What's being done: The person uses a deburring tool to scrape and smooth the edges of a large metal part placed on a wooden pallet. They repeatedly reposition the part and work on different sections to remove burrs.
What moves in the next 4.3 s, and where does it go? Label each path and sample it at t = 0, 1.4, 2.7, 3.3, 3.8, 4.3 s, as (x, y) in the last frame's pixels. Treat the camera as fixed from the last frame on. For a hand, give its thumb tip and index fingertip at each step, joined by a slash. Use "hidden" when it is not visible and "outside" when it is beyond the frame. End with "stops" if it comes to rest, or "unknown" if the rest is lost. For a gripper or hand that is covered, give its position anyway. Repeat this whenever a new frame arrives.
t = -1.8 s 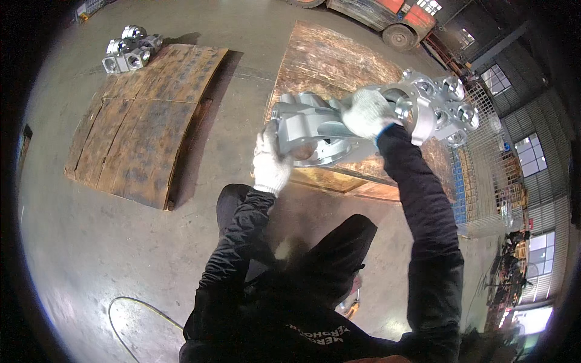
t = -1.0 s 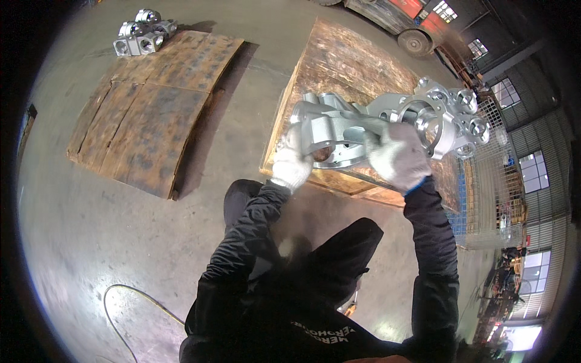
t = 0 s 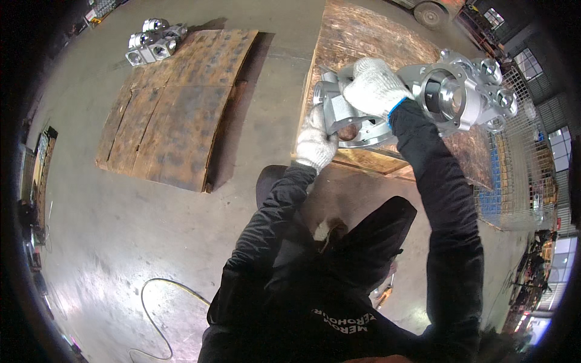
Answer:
metal file with green handle: (338, 74) (340, 62) (328, 83) (324, 85) (351, 160) (333, 166)
left hand: (332, 134)/(317, 104) (326, 196)/(307, 174) (345, 208)/(332, 184) (345, 196)/(334, 174) (312, 160)/(321, 155) (319, 126)/(322, 133)
right hand: (348, 78)/(350, 77) (368, 65)/(349, 58) (354, 92)/(337, 85) (348, 90)/(346, 88) (375, 198)/(366, 177) (352, 180)/(334, 183)

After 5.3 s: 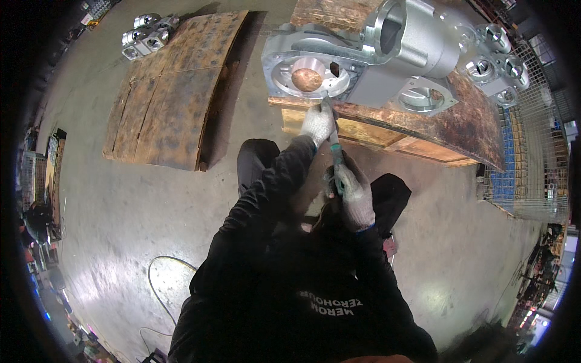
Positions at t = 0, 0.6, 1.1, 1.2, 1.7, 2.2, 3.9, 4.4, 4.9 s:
large silver machined metal housing: (372, 65) (372, 65) (372, 65) (372, 65) (372, 65) (372, 65) (359, 48) (360, 58) hidden
metal file with green handle: (334, 141) (337, 134) (342, 124) (347, 120) (348, 109) (352, 107) (297, 84) (310, 90) (306, 76)
left hand: (325, 99)/(333, 114) (331, 91)/(331, 101) (322, 87)/(338, 106) (329, 89)/(336, 104) (319, 85)/(323, 102) (324, 88)/(333, 104) outside outside unknown
right hand: (340, 164)/(334, 153) (333, 157)/(334, 144) (343, 157)/(348, 139) (355, 151)/(361, 132) (358, 122)/(359, 111) (366, 119)/(364, 109) (288, 104)/(282, 106) (307, 107)/(298, 115) (316, 98)/(308, 112)

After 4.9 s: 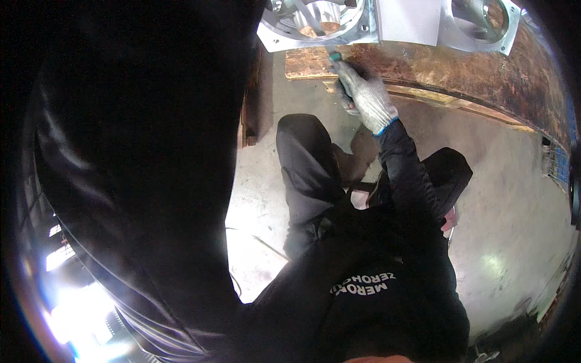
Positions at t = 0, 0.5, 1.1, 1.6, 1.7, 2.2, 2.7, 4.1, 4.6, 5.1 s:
large silver machined metal housing: hidden hidden outside outside outside outside outside (302, 17) (301, 43) (294, 45)
metal file with green handle: (325, 41) (326, 59) (327, 52) (328, 63) (330, 50) (338, 104) hidden (446, 117) (413, 132) (423, 125)
right hand: (344, 66)/(339, 83) (347, 80)/(336, 95) (331, 77)/(324, 86) (318, 91)/(317, 93) (318, 88)/(315, 88) (343, 136)/(346, 132) (533, 56)/(526, 52) (433, 167)/(451, 144) (406, 184)/(420, 159) (420, 172)/(422, 145)

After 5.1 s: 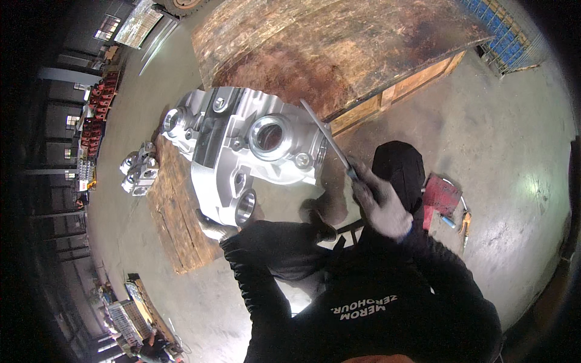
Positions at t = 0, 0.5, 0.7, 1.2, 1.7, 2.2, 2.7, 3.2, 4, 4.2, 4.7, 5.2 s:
large silver machined metal housing: (236, 145) (225, 156) (225, 157) (228, 155) (230, 152) (224, 153) (227, 147) (228, 145) (236, 143) (253, 124) (254, 127) (259, 125)
metal file with green handle: (336, 148) (335, 145) (362, 151) (354, 135) (363, 139) (339, 136) (331, 140) (333, 157) (332, 125) (391, 80) (174, 117) (175, 142)
left hand: (195, 212)/(201, 199) (193, 220)/(196, 208) (193, 216)/(197, 205) (194, 215)/(199, 204) (194, 217)/(198, 207) (193, 215)/(198, 204) (193, 211)/(198, 198) (192, 210)/(197, 196) (199, 214)/(206, 204) (226, 207)/(234, 202) (293, 197)/(296, 196) (309, 201)/(309, 199)
right hand: (355, 182)/(347, 162) (360, 179)/(348, 158) (397, 184)/(386, 161) (398, 164)/(382, 144) (399, 167)/(383, 145) (371, 168)/(363, 152) (341, 173)/(337, 157) (337, 178)/(335, 164) (343, 148)/(337, 135) (377, 102)/(379, 80) (183, 102)/(183, 94) (171, 131)/(174, 123)

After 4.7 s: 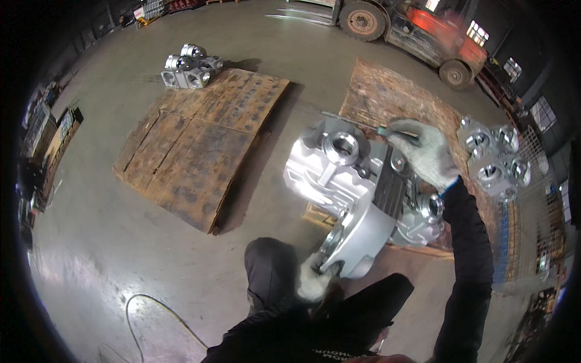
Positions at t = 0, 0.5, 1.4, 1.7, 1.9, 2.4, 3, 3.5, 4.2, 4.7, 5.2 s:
large silver machined metal housing: (363, 191) (360, 190) (363, 200) (333, 192) (332, 194) (340, 202) (373, 175) (358, 178) (365, 176) (376, 165) (383, 150)
metal file with green handle: (365, 126) (316, 124) (318, 123) hidden hidden hidden (310, 111) (316, 119) (305, 131) (311, 137) (472, 86)
left hand: (335, 259)/(333, 259) (342, 271)/(338, 268) (338, 260)/(336, 265) (319, 246)/(319, 244) (304, 241)/(303, 236) (314, 246)/(311, 238) (363, 234)/(360, 241) (380, 217)/(370, 230) (406, 195)/(395, 197) (412, 183)/(404, 185) (421, 138)/(408, 141)
right hand: (394, 139)/(391, 130) (332, 118)/(334, 115) (325, 126)/(325, 120) (317, 127)/(329, 120) (297, 120)/(303, 112) (312, 135)/(314, 125) (340, 119)/(328, 112) (334, 137)/(327, 126) (326, 136)/(319, 131) (329, 138)/(321, 136) (465, 133)/(477, 111)

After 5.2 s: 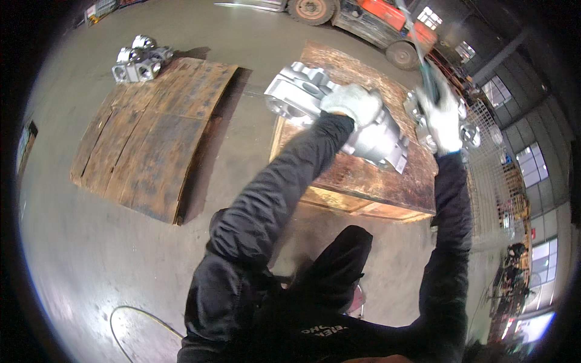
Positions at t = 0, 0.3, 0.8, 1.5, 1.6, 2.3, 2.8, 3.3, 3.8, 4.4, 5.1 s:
large silver machined metal housing: (340, 113) (360, 116) (345, 117) (331, 120) (313, 136) (341, 158) (359, 149) (353, 129) (354, 130) (354, 138) (357, 144)
metal file with green handle: (420, 56) (418, 179) (415, 159) (400, 171) (393, 181) (425, 200) (434, 173) (421, 133) (420, 134) (413, 143) (417, 189)
left hand: (375, 100)/(363, 105) (376, 63)/(358, 71) (324, 43)/(312, 44) (251, 54)/(261, 63) (234, 74)/(245, 80) (240, 134)/(245, 139) (266, 99)/(264, 106) (288, 76)/(274, 93) (333, 95)/(326, 88) (319, 119)/(301, 120) (320, 128)/(311, 124)
right hand: (415, 94)/(425, 78) (417, 173)/(417, 171) (394, 160)/(398, 161) (374, 179)/(385, 176) (373, 190)/(382, 189) (405, 205)/(405, 205) (424, 172)/(419, 176) (409, 137)/(411, 142) (410, 135)/(413, 140) (404, 146)/(401, 153) (415, 212)/(418, 200)

